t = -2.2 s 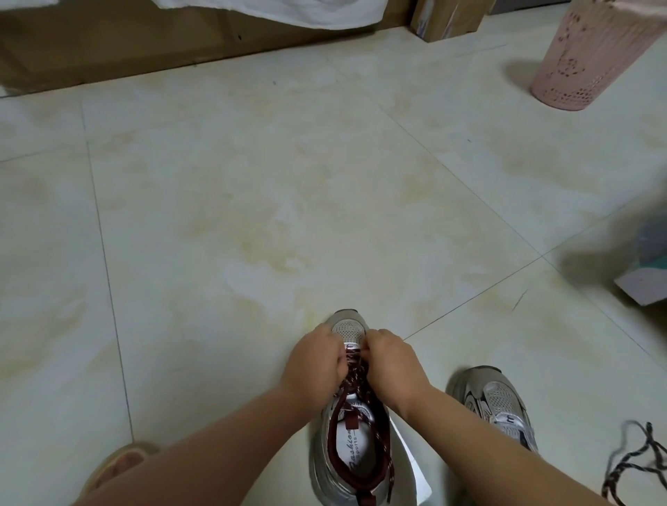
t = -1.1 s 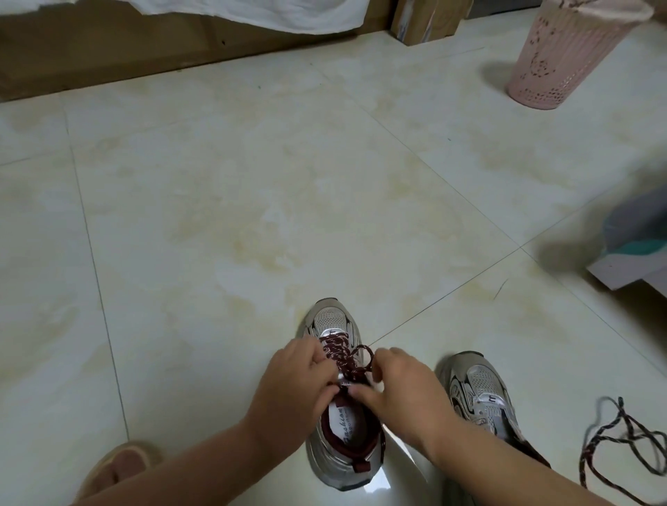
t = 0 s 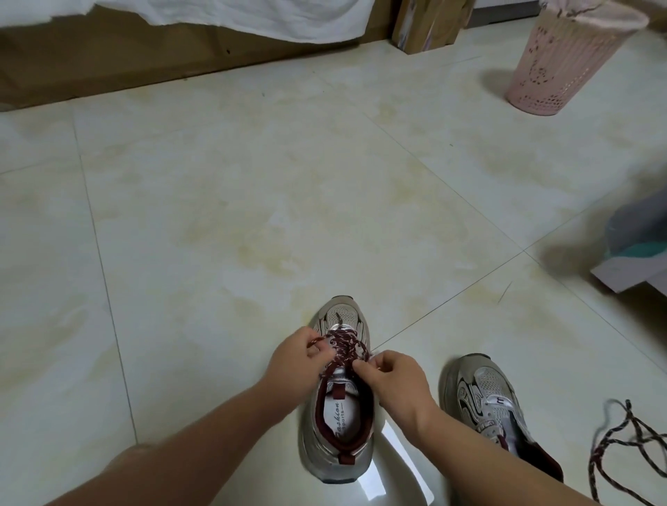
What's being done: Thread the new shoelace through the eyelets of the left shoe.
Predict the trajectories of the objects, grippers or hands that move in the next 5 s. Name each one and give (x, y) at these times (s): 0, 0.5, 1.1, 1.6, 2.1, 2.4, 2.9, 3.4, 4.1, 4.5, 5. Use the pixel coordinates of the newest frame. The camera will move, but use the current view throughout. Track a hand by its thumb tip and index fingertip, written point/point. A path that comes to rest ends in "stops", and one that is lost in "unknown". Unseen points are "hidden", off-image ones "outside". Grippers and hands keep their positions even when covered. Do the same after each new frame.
maroon speckled shoelace: (343, 346) (343, 344) (349, 331) (339, 330) (343, 329) (342, 339) (341, 344) (342, 341) (338, 350) (345, 345) (346, 349)
left hand: (331, 346)/(328, 347) (341, 362)/(330, 362) (342, 292)/(353, 294) (333, 295)/(336, 323) (349, 300)/(349, 323) (290, 317)/(289, 323) (323, 331)/(321, 332) (334, 357)/(326, 357) (353, 326)/(346, 324) (343, 339)/(336, 338) (345, 345)/(347, 346)
right hand: (352, 360)/(370, 376) (366, 348)/(372, 354) (377, 311)/(375, 316) (372, 322)/(344, 326) (360, 309)/(362, 320) (421, 319)/(410, 329) (380, 330)/(391, 327) (358, 329)/(354, 346) (343, 348)/(351, 359) (339, 337)/(357, 353) (356, 362)/(344, 363)

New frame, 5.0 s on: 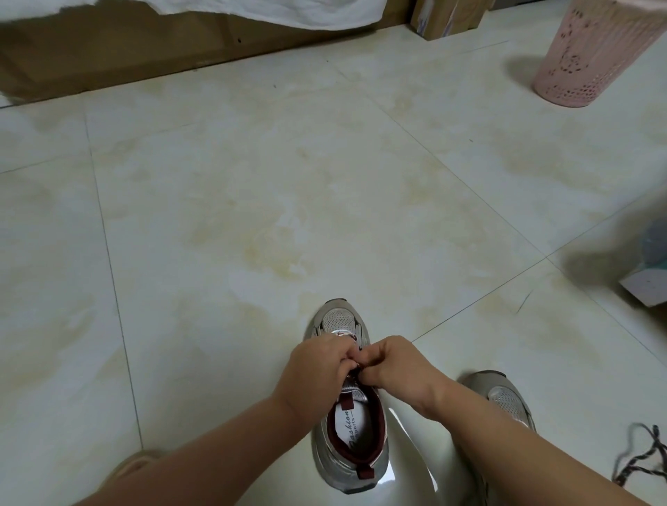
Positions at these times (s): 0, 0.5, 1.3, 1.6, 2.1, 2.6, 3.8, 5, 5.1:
silver sneaker with maroon lining: (347, 398) (347, 398) (347, 398) (347, 398) (347, 398) (356, 385) (354, 383) stops
maroon speckled shoelace: (352, 365) (350, 360) (350, 360) (351, 359) (351, 357) (350, 350) (342, 349) (353, 344) (354, 345)
left hand: (352, 362)/(353, 363) (348, 359)/(352, 374) (327, 356)/(323, 361) (332, 347)/(333, 351) (328, 352)/(327, 355) (324, 347)/(326, 352) (367, 320)/(376, 297) (353, 345)/(353, 341) (352, 344)/(359, 342)
right hand: (363, 380)/(350, 380) (355, 361)/(352, 358) (380, 374)/(377, 381) (381, 376)/(383, 377) (397, 373)/(398, 374) (395, 369)/(384, 373) (347, 346)/(353, 343) (353, 358)/(362, 338) (355, 359)/(363, 341)

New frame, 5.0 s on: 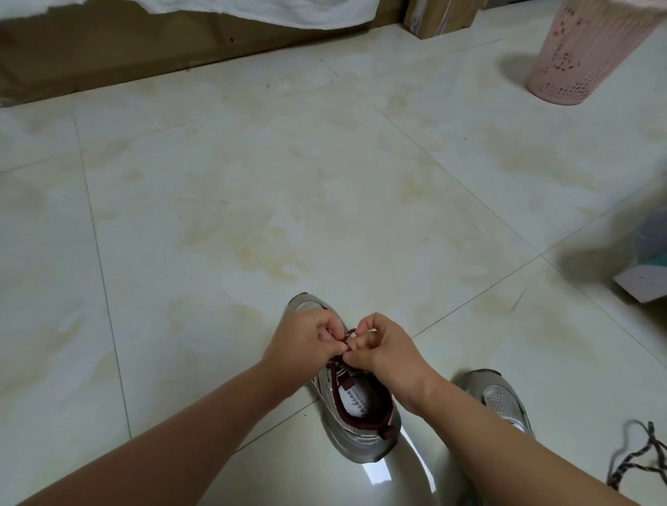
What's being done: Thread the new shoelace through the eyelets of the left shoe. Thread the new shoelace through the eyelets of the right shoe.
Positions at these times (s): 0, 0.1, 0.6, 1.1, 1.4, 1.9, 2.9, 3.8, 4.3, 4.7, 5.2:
silver sneaker with maroon lining: (345, 380) (345, 380) (338, 379) (338, 376) (338, 376) (338, 376) (338, 376) (323, 355) (322, 355) (341, 347) (341, 347)
maroon speckled shoelace: (346, 344) (347, 346) (343, 350) (343, 351) (344, 347) (346, 355) (345, 355) (324, 326) stops
left hand: (346, 345)/(345, 341) (345, 344)/(352, 342) (344, 347)/(340, 359) (341, 347)/(346, 357) (342, 349)/(346, 350) (338, 350)/(341, 344) (333, 340)/(335, 344) (303, 349)/(300, 334) (310, 357)/(307, 328) (484, 387)/(466, 364) (564, 435)/(548, 433)
right hand: (346, 358)/(355, 338) (348, 360)/(356, 341) (349, 347)/(355, 348) (353, 360)/(349, 357) (347, 345)/(355, 355) (348, 355)/(359, 356) (386, 354)/(371, 343) (331, 380)/(349, 386) (403, 382)/(404, 384) outside outside

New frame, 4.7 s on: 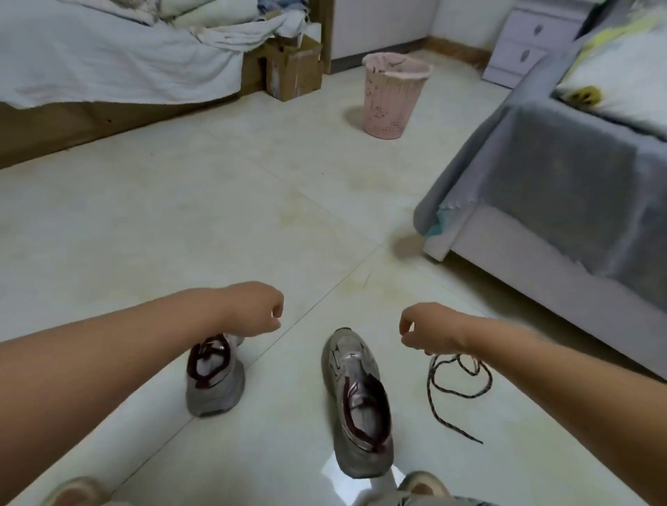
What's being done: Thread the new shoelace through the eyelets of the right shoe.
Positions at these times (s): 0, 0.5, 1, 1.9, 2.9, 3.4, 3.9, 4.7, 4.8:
silver sneaker with maroon lining: (357, 402) (357, 402) (363, 386) (360, 376) (360, 376) (360, 376) (358, 378) (356, 382) (357, 384)
maroon speckled shoelace: (456, 384) (456, 384) (460, 374) (349, 300) (342, 300) (340, 310) (308, 325) (311, 329) (312, 329)
left hand: (281, 315)/(281, 310) (359, 341)/(355, 344) (353, 375)/(363, 345) (324, 279)/(330, 280) (344, 273)/(341, 279) (343, 314)/(342, 304) (352, 351)/(353, 353) (354, 356)/(349, 359) (352, 355)/(349, 362)
right hand: (406, 332)/(407, 335) (479, 375)/(483, 380) (437, 369)/(431, 374) (379, 299)/(374, 303) (367, 333)/(375, 343) (374, 354)/(374, 346) (364, 350)/(363, 348) (357, 369)/(362, 357) (355, 368)/(365, 360)

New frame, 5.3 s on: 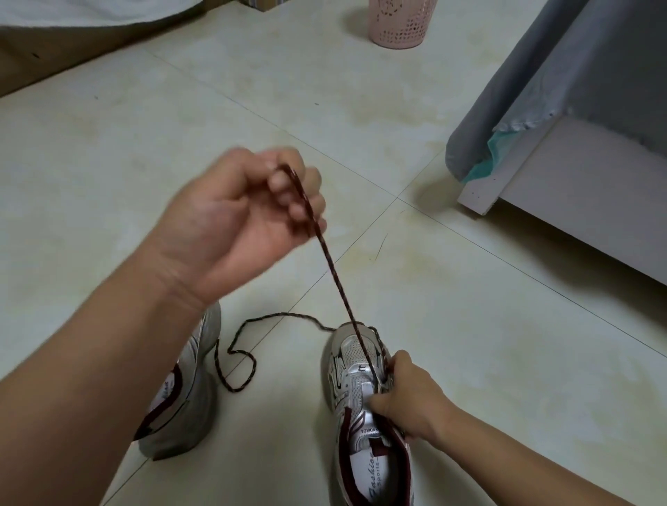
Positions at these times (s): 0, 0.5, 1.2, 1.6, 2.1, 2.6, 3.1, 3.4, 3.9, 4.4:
maroon speckled shoelace: (333, 297) (350, 345) (345, 325) (370, 303) (355, 296) (295, 294) (320, 368) (316, 373) (363, 339) (364, 339)
left hand: (290, 181)/(278, 194) (366, 328)/(368, 340) (312, 321)/(309, 315) (371, 252)/(368, 255) (315, 266)/(321, 290) (233, 221)/(249, 237) (338, 337)/(348, 340) (337, 362)/(338, 369) (332, 368)/(331, 376) (350, 387)/(348, 384)
right hand: (363, 394)/(383, 372) (362, 374)/(344, 345) (434, 334)/(444, 313) (369, 268)/(368, 283) (400, 279)/(416, 260) (357, 332)/(332, 345) (320, 339)/(330, 358) (335, 362)/(338, 361) (350, 385)/(347, 389) (347, 376)/(341, 380)

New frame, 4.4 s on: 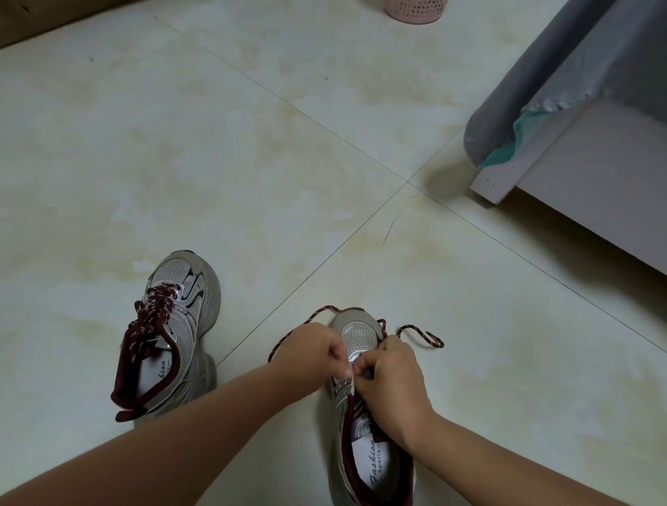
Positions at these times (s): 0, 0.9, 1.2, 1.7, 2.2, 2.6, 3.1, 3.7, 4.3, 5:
silver sneaker with maroon lining: (370, 412) (367, 406) (369, 402) (368, 397) (369, 401) (378, 393) (412, 409) outside outside (394, 384)
maroon speckled shoelace: (370, 326) (433, 287) (412, 337) (398, 336) (423, 331) (513, 230) (507, 216) (501, 275) (493, 224) (365, 183)
left hand: (354, 374)/(352, 371) (350, 378)/(339, 380) (330, 313)/(333, 341) (359, 287)/(359, 275) (379, 311)/(390, 311) (377, 331)/(394, 329) (371, 344)/(394, 331) (400, 190)/(454, 222) (519, 2)/(616, 37) outside/(437, 14)
right hand: (351, 363)/(345, 367) (538, 117)/(572, 125) (422, 265)/(424, 287) (399, 343)/(404, 339) (434, 294)/(423, 285) (523, 129)/(538, 91) (513, 107)/(523, 53) (648, 68)/(664, 69) (511, 191)/(551, 241) (407, 342)/(411, 349)

